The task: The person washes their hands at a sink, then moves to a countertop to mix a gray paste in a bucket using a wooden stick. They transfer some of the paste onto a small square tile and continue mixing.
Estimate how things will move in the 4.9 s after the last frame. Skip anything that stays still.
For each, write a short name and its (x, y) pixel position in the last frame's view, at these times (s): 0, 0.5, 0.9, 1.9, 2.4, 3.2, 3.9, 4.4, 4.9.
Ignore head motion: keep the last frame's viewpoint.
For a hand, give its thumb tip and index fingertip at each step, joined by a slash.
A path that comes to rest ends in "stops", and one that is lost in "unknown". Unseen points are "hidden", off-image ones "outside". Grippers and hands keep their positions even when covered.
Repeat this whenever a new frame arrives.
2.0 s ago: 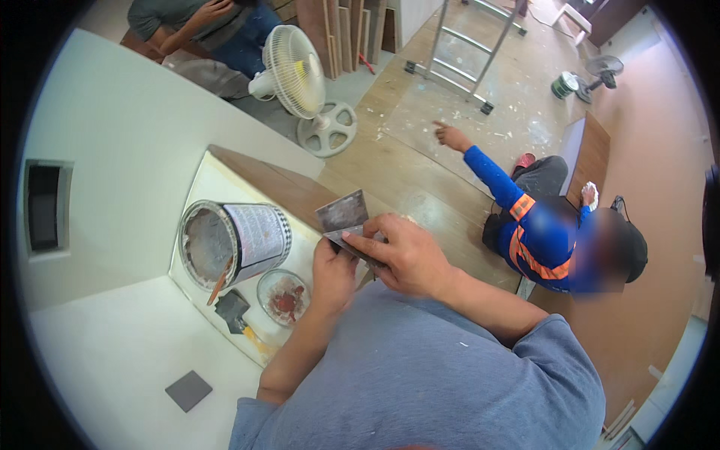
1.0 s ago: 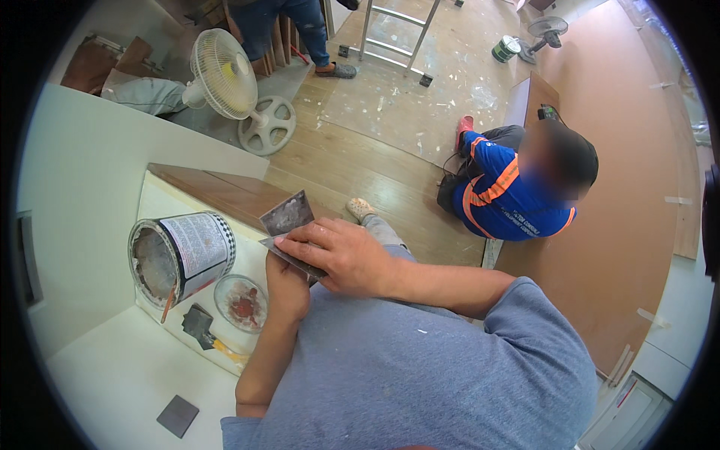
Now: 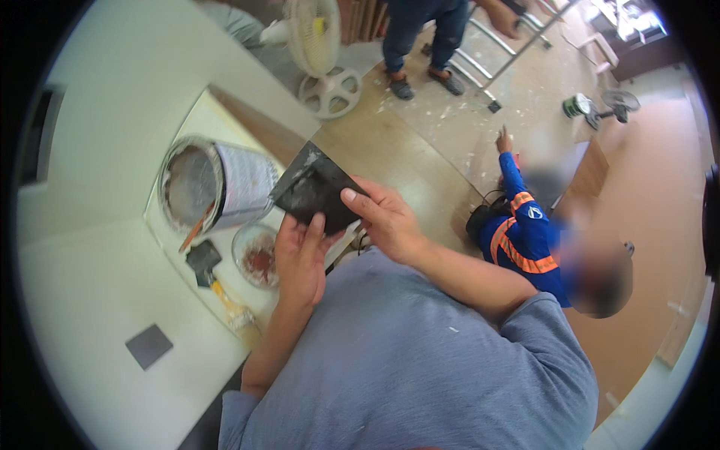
metal putty scraper blade: (316, 189) (258, 222) (302, 210) (289, 220) stops
metal putty scraper blade: (316, 189) (265, 224) (300, 206) hidden hidden hidden hidden hidden hidden
metal can of gray paste: (216, 186) (216, 186) (216, 186) (215, 177) (224, 181) stops
wooden stirring stick: (196, 228) (196, 228) (196, 228) (169, 188) (152, 194) (153, 187) (171, 205) (170, 194) (168, 183)
left hand: (317, 215)/(314, 193) (268, 243)/(257, 230) (304, 221)/(294, 217) (167, 214)/(164, 199) (166, 214)/(171, 187) stops
right hand: (346, 190)/(327, 172) (382, 158)/(370, 132) (350, 191)/(335, 167) (153, 180)/(164, 181) (136, 165)/(162, 184) (135, 154)/(163, 172) (151, 171)/(183, 188) (142, 165)/(165, 185) (141, 144)/(170, 161)

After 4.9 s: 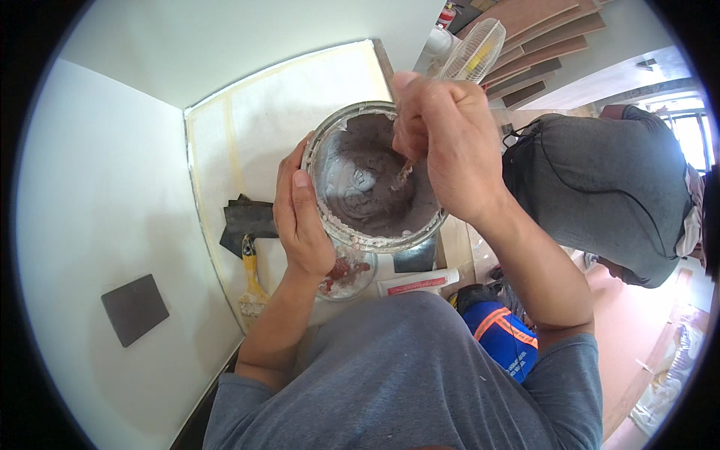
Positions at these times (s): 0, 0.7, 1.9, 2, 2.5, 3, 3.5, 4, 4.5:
metal can of gray paste: (376, 177) (380, 174) (395, 170) (395, 169) (398, 170) (394, 171) (389, 172) (377, 178) (381, 173)
wooden stirring stick: (404, 174) hidden (387, 148) (382, 145) (414, 193) (381, 141) (407, 180) hidden hidden
right hand: (398, 81)/(416, 145) (380, 127)/(408, 183) (396, 94)/(412, 159) (370, 91)/(390, 151) (402, 132)/(429, 189) (378, 98)/(393, 156) (409, 94)/(417, 170) (368, 111)/(388, 165) (359, 87)/(385, 142)

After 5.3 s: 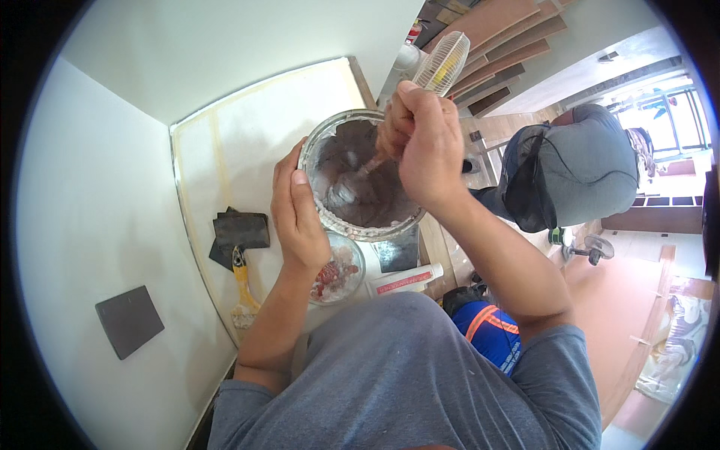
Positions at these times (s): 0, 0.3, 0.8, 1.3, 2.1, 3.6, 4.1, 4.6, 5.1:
metal can of gray paste: (363, 175) (364, 178) (365, 177) (365, 176) (365, 175) (357, 175) (347, 187) (343, 205) (332, 207)
wooden stirring stick: (369, 166) hidden hidden hidden hidden (358, 186) hidden hidden hidden
left hand: (296, 171)/(308, 141) (294, 173)/(307, 143) (296, 172)/(308, 143) (295, 172)/(307, 143) (293, 172)/(307, 143) (289, 162)/(303, 136) (289, 155)/(292, 130) (291, 157)/(299, 136) (269, 156)/(279, 136)
right hand: (407, 81)/(404, 134) (342, 108)/(354, 162) (344, 109)/(377, 158) (349, 149)/(371, 179) (332, 149)/(354, 188) (346, 129)/(363, 163) (357, 144)/(364, 188) (353, 161)/(333, 167) (338, 160)/(322, 160)

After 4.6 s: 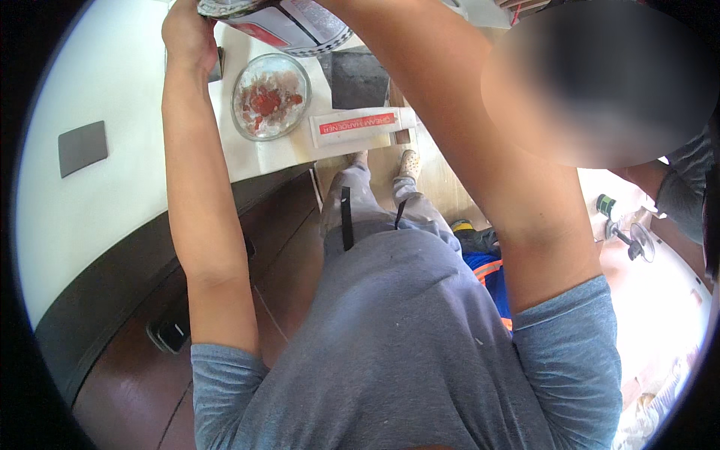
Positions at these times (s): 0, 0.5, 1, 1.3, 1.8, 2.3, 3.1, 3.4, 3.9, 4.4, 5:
metal can of gray paste: (281, 22) (280, 32) (272, 33) (245, 39) (264, 32) outside outside outside outside outside outside
left hand: outside outside (180, 6)/outside (177, 2)/outside (179, 1)/outside outside outside stops

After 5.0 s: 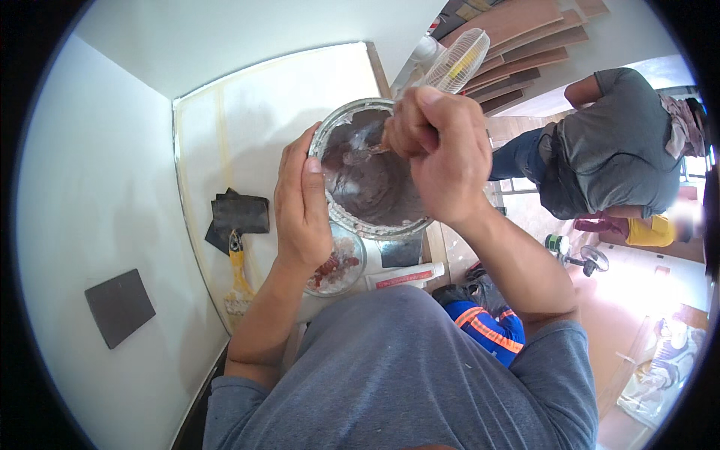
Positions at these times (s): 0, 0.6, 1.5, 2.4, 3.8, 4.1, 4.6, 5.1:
metal can of gray paste: (375, 169) (371, 172) (325, 155) (350, 171) (355, 179) stops
wooden stirring stick: (376, 148) hidden hidden hidden hidden (336, 187) (370, 179) (367, 169)
left hand: (309, 162)/(319, 127) (303, 162)/(312, 130) (258, 168)/(262, 138) (283, 171)/(288, 141) (285, 177)/(296, 143) stops
right hand: (422, 92)/(424, 148) (373, 99)/(383, 140) (271, 152)/(293, 162) (341, 146)/(359, 173) (339, 165)/(358, 193) (347, 124)/(356, 175) (384, 133)/(397, 179) (352, 139)/(367, 172)

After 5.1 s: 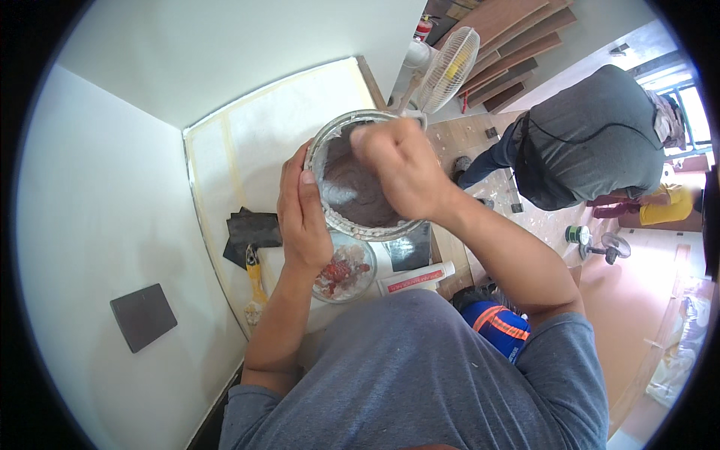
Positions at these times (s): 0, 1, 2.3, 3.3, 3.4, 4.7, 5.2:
metal can of gray paste: (368, 175) (374, 175) (449, 334) (449, 334) (449, 334) (449, 334) (383, 212)
wooden stirring stick: (380, 165) (372, 152) (372, 152) (372, 152) (372, 152) (372, 152) (379, 183)
left hand: (302, 173)/(311, 145) (304, 170)/(309, 146) (518, 381)/(569, 310) unknown
right hand: (360, 130)/(379, 163) (550, 50)/(505, 55) outside/(627, 442) (579, 340)/(559, 349) (579, 341)/(559, 349) (511, 263)/(514, 237) (363, 141)/(362, 121)

